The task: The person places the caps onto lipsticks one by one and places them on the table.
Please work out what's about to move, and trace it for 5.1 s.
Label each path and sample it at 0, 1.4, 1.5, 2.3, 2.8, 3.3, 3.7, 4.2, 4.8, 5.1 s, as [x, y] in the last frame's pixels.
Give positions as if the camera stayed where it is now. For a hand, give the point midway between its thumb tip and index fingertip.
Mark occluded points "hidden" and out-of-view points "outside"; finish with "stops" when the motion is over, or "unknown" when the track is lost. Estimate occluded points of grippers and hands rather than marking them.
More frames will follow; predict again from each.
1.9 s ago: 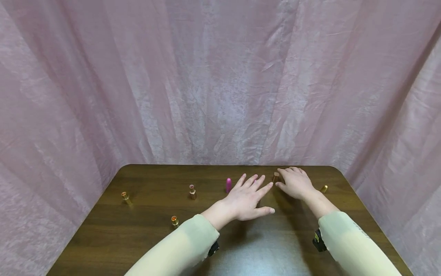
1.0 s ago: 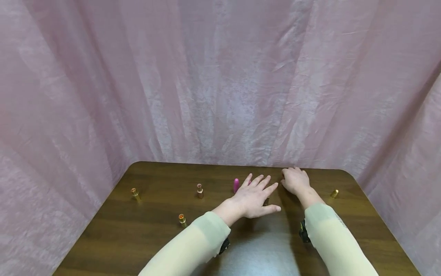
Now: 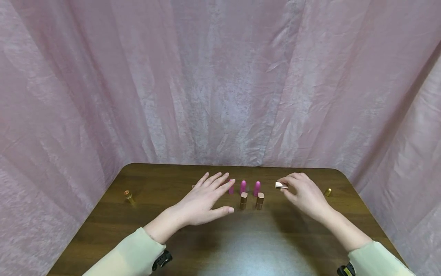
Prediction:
rose-gold square lipstick body: [194, 186] [195, 191] [195, 191] [190, 185] [201, 192] [211, 204] [222, 212] [228, 216] stops
rose-gold square lipstick cap: [281, 186] [272, 221] [271, 222] [271, 223] [272, 219] [268, 216] [259, 216] [250, 218] [246, 219] [244, 221]
left hand: [231, 193] [195, 195] [195, 195] [188, 189] [197, 195] [208, 206] [218, 214] [224, 218] [227, 220] [229, 221]
right hand: [278, 186] [267, 221] [266, 222] [267, 223] [268, 219] [264, 217] [256, 217] [245, 219] [242, 220] [240, 221]

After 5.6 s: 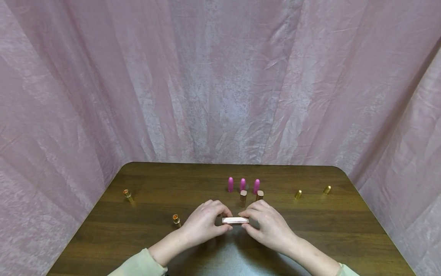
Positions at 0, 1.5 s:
rose-gold square lipstick body: [229, 220] [229, 196]
rose-gold square lipstick cap: [242, 220] [229, 190]
left hand: [229, 223] [227, 196]
right hand: [239, 220] [264, 228]

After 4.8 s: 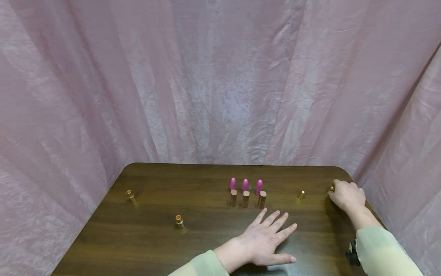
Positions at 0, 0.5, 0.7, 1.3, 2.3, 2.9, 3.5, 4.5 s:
gold round lipstick body: [179, 221] [179, 221] [179, 221] [179, 221] [179, 221] [179, 221] [185, 219] [222, 219]
gold bullet-shaped lipstick cap: [331, 189] [331, 188] [331, 188] [314, 196] [287, 218] [281, 225] [279, 223] [255, 222]
right hand: [328, 191] [325, 189] [323, 189] [310, 198] [282, 219] [276, 225] [274, 225] [251, 223]

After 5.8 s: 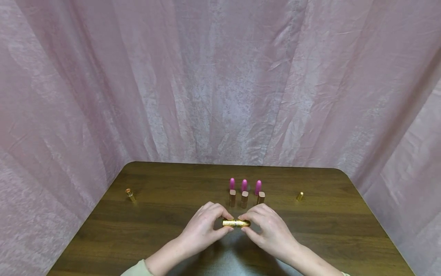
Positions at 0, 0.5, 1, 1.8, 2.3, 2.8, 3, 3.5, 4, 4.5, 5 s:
gold round lipstick body: [229, 223] [230, 225] [229, 227] [209, 198] [218, 187] stops
gold bullet-shaped lipstick cap: [243, 223] [243, 225] [241, 225] [211, 193] [219, 181] stops
left hand: [230, 225] [231, 226] [232, 228] [208, 199] [217, 187] [219, 188] [220, 187] [208, 179] [215, 191] [255, 229] [288, 247]
right hand: [238, 224] [238, 225] [236, 226] [252, 226] [260, 232] [263, 235] [263, 235] [274, 225] [289, 204] [296, 193] [296, 195]

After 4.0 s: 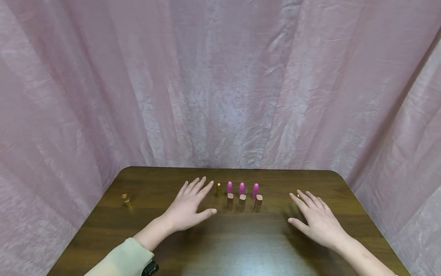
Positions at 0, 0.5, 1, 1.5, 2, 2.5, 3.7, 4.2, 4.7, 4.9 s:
gold bullet-shaped lipstick cap: [298, 195] [298, 195] [298, 198] [297, 198] [297, 202] [289, 214] [283, 225] stops
gold round lipstick body: [125, 199] [125, 199] [125, 199] [125, 199] [125, 199] [125, 199] [126, 199] [130, 197] [159, 193] [165, 197]
left hand: [213, 195] [253, 232] [286, 249] [290, 245] [273, 239] [216, 213] [126, 200] [131, 199] [157, 195] [165, 197]
right hand: [287, 206] [292, 195] [293, 197] [293, 198] [296, 204] [286, 214] [280, 226] stops

